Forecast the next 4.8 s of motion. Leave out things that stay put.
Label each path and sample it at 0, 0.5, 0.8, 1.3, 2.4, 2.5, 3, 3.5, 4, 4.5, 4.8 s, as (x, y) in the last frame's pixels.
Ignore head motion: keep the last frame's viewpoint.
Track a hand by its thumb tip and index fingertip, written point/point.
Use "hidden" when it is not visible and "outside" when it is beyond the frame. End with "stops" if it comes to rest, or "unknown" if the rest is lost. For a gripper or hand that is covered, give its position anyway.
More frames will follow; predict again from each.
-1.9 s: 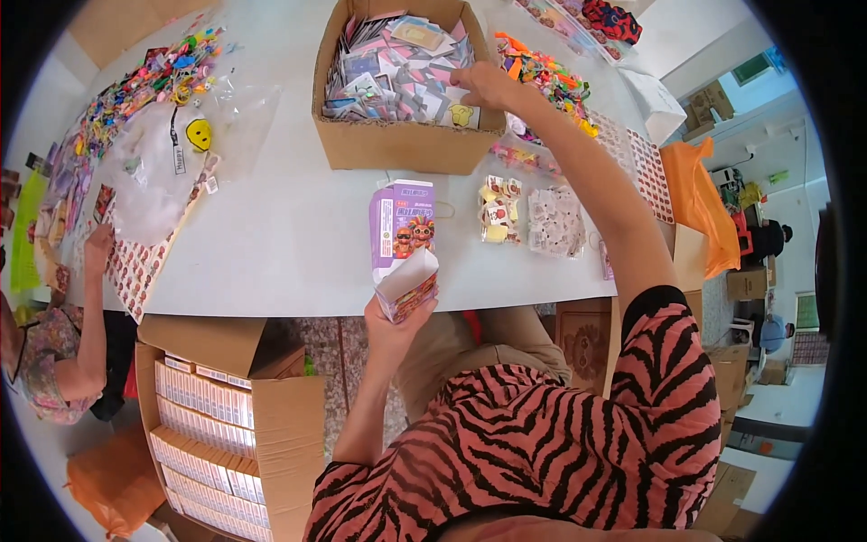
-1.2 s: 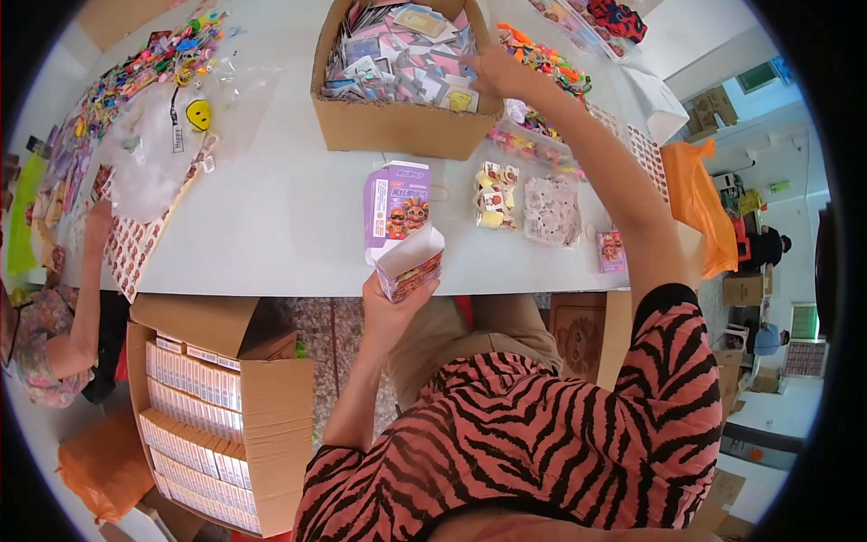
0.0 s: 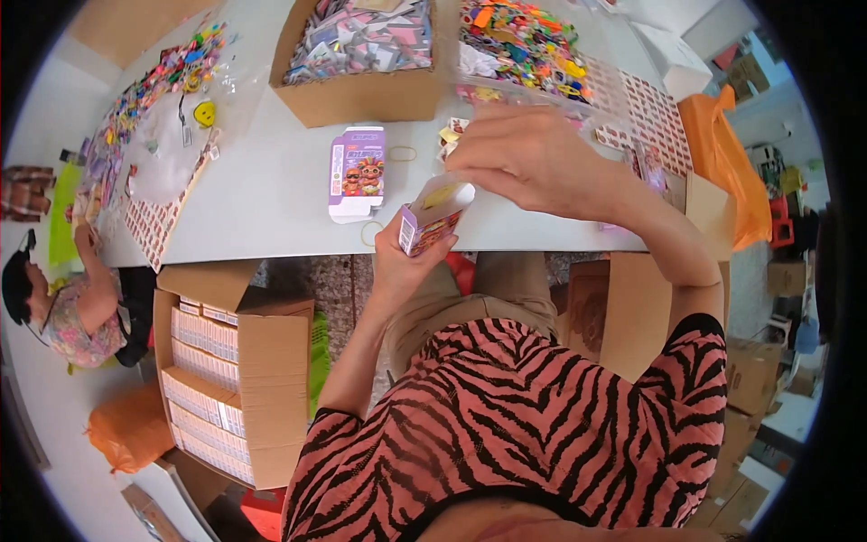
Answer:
purple cartoon toy box: (433, 218) (456, 227) (449, 225) (452, 206) (473, 189) (473, 189) (474, 190) (475, 192) (483, 175) (502, 194) (502, 200)
clear packet with yellow card: (440, 198) (464, 204) hidden hidden hidden hidden hidden hidden hidden hidden hidden
purple and yellow cord trinket: hidden hidden hidden hidden hidden hidden hidden (524, 71) (559, 42) (546, 138) (528, 155)
left hand: (450, 238)/(442, 212) (478, 250)/(474, 229) (471, 245)/(467, 222) (476, 229)/(472, 214) (495, 212)/(490, 195) (495, 213)/(490, 196) unknown
right hand: (467, 174)/(457, 163) (489, 208)/(483, 190) (501, 215)/(484, 196) (549, 92)/(537, 75) (534, 94)/(534, 86) (533, 98)/(531, 89) (532, 81)/(520, 76) (526, 77)/(525, 72) (564, 43)/(561, 42) (557, 147)/(549, 141) (534, 172)/(519, 148)

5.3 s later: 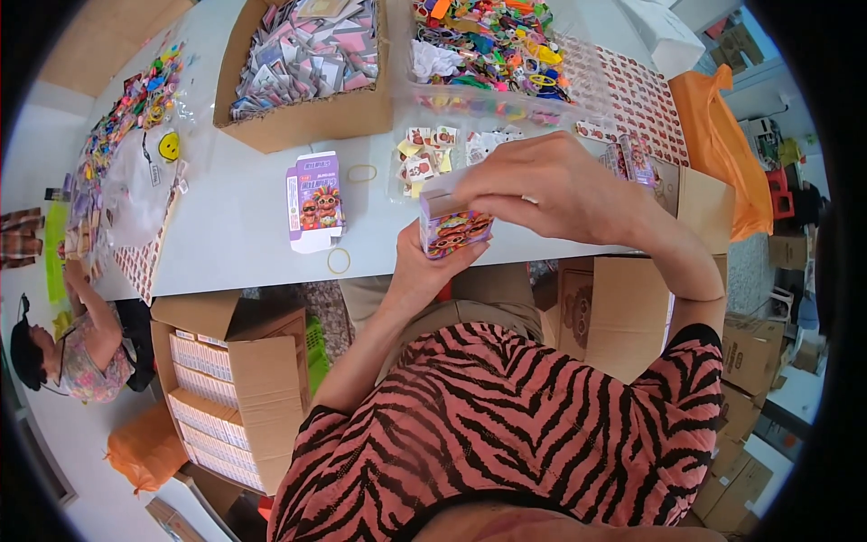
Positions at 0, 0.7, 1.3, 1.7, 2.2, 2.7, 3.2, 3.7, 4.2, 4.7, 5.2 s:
purple cartoon toy box: (455, 226) (449, 226) (460, 243) (458, 258) (449, 265) (450, 270) (452, 284) (460, 329) (467, 329) stops
left hand: (480, 245)/(474, 220) (476, 249)/(468, 210) (453, 268)/(422, 210) (443, 283)/(412, 232) (442, 285)/(410, 233) (440, 287)/(416, 240) (442, 296)/(419, 250) (447, 329)/(433, 302) (447, 331)/(441, 310) (451, 325)/(447, 309) (454, 310)/(452, 304)
right hand: (482, 203)/(468, 188) (473, 220)/(460, 192) (483, 230)/(470, 206) (478, 249)/(464, 223) (468, 258)/(442, 235) (467, 262)/(441, 230) (472, 283)/(455, 247) (477, 321)/(459, 301) (480, 317)/(467, 273) (484, 319)/(470, 306) (486, 305)/(471, 301)

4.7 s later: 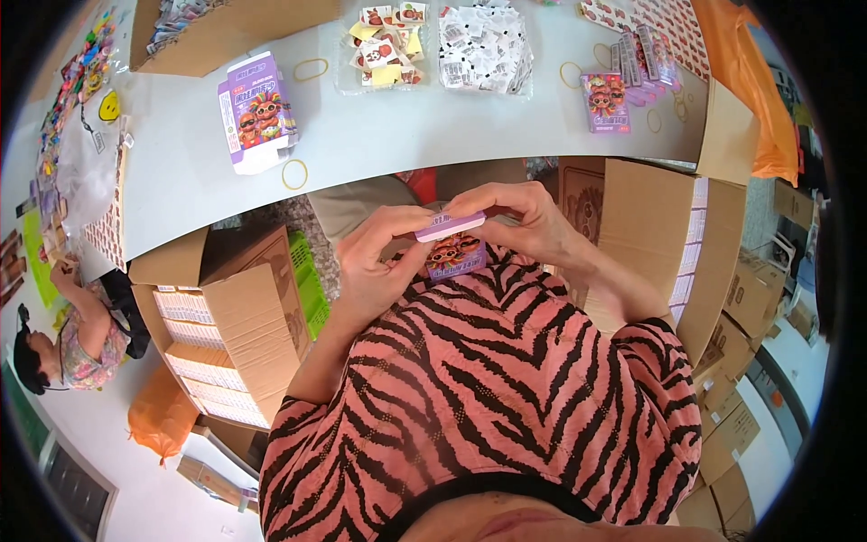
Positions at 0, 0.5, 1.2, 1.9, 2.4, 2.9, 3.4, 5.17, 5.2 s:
purple cartoon toy box: (454, 248) (455, 241) (451, 255) (453, 243) (452, 253) (596, 127) (603, 101) stops
purple cartoon toy box: (257, 111) (257, 111) (257, 111) (257, 111) (257, 111) (257, 111) (257, 111) (406, 161) (410, 158)
left hand: (431, 239)/(424, 221) (433, 222)/(431, 213) (423, 233)/(432, 220) (426, 235)/(432, 213) (410, 240)/(415, 228) (410, 178)/(419, 157) (325, 164)/(319, 144) (350, 167)/(421, 93) (361, 166)/(432, 98)
right hand: (471, 231)/(454, 214) (474, 214)/(454, 208) (468, 241)/(451, 221) (479, 235)/(464, 206) (460, 242)/(456, 226) (609, 117)/(611, 86) (615, 90)/(623, 86) (413, 72)/(394, 59) (410, 78)/(399, 73)

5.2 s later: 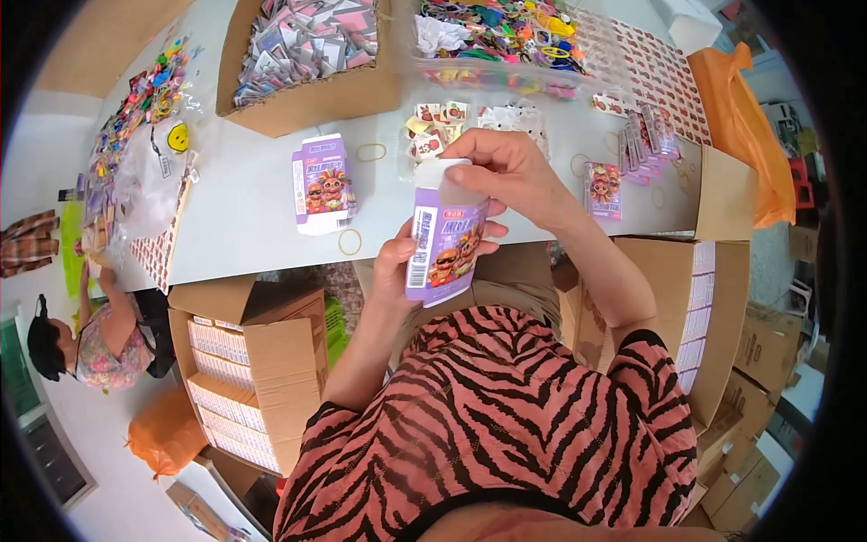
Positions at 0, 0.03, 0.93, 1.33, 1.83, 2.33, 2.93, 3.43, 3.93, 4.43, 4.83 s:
purple cartoon toy box: (446, 240) (450, 238) (447, 201) (442, 213) (445, 231) (450, 237) (451, 231) (461, 236) (465, 243) (469, 254) (467, 264)
left hand: (410, 238)/(463, 185) (418, 238)/(470, 189) (478, 210)/(410, 165) (466, 220)/(415, 181) (461, 235)/(418, 210) (442, 234)/(424, 223) (466, 255)/(451, 214) (471, 255)/(459, 216) (472, 263)/(463, 224) (473, 269)/(466, 227) (463, 264)/(459, 233)
right hand: (459, 169)/(445, 157) (456, 174)/(448, 169) (459, 210)/(463, 178) (460, 215)/(463, 199) (461, 221)/(471, 210) (464, 231)/(478, 218) (466, 235)/(475, 221) (474, 233)/(444, 197) (479, 231)/(457, 215) (474, 224)/(468, 217) (476, 242)/(457, 229)

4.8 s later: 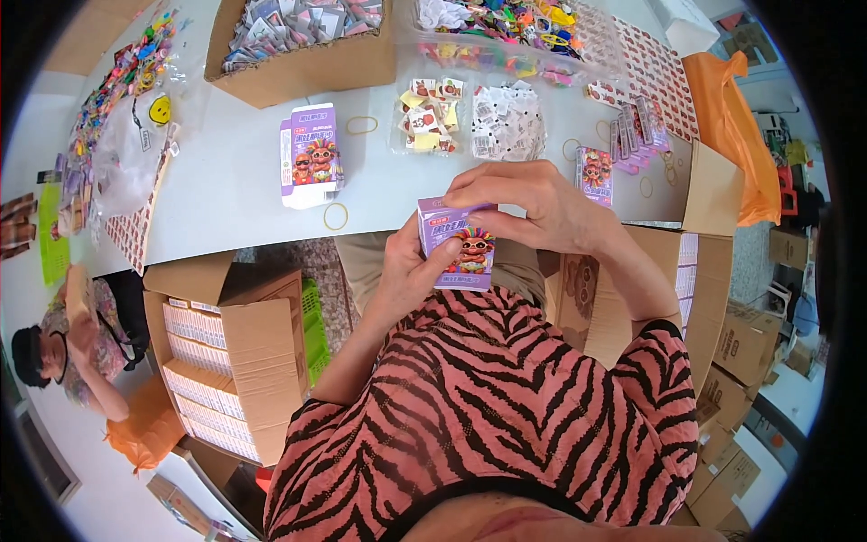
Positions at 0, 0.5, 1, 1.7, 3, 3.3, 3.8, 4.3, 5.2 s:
purple cartoon toy box: (458, 243) (470, 271) (472, 286) (469, 281) (460, 223) (457, 212) (389, 183) (361, 187) (413, 169)
left hand: (457, 242)/(452, 211) (452, 262)/(440, 224) (456, 273)/(449, 241) (452, 268)/(443, 238) (478, 255)/(474, 206) (473, 240)/(469, 202) (426, 202)/(418, 178) (399, 198)/(389, 178) (431, 190)/(421, 164)
right hand: (476, 217)/(456, 204) (484, 240)/(468, 226) (485, 260)/(465, 243) (479, 255)/(462, 235) (480, 237)/(480, 190) (501, 238)/(507, 194) (504, 337)/(475, 337) (459, 126)/(445, 107) (446, 121)/(449, 112)

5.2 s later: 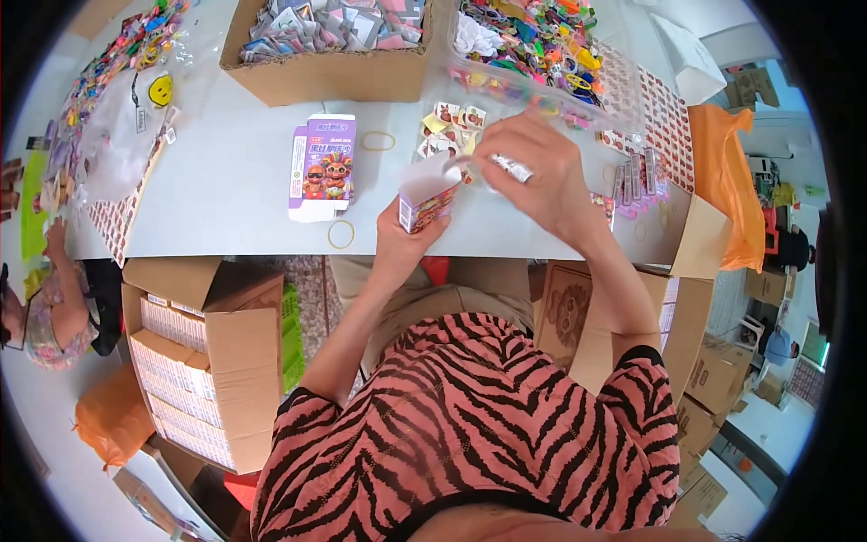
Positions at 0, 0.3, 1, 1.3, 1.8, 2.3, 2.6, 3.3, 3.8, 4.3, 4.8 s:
purple cartoon toy box: (428, 196) (425, 206) (410, 211) (406, 209) (412, 208) (421, 212) (425, 217) (423, 219) (424, 220) (408, 206) (440, 225)
pink card packet: hidden hidden hidden outside outside (393, 0) (387, 38) stops
gray-white card packet: hidden hidden hidden hidden hidden hidden (372, 11) (375, 14) outside (424, 60) (480, 222)
left hand: (443, 221)/(436, 192) (447, 220)/(436, 189) (428, 228)/(418, 202) (423, 226)/(412, 200) (427, 229)/(417, 201) (437, 236)/(428, 206) (441, 240)/(432, 208) (440, 241)/(430, 211) (442, 244)/(433, 216) (430, 230)/(423, 204) (456, 246)/(453, 220)
right hand: (483, 162)/(487, 154) (453, 189)/(452, 181) (411, 4)/outside (408, 4)/outside outside outside (388, 9)/outside (399, 19)/(402, 17) outside (482, 6)/(473, 10) (528, 208)/(528, 198)

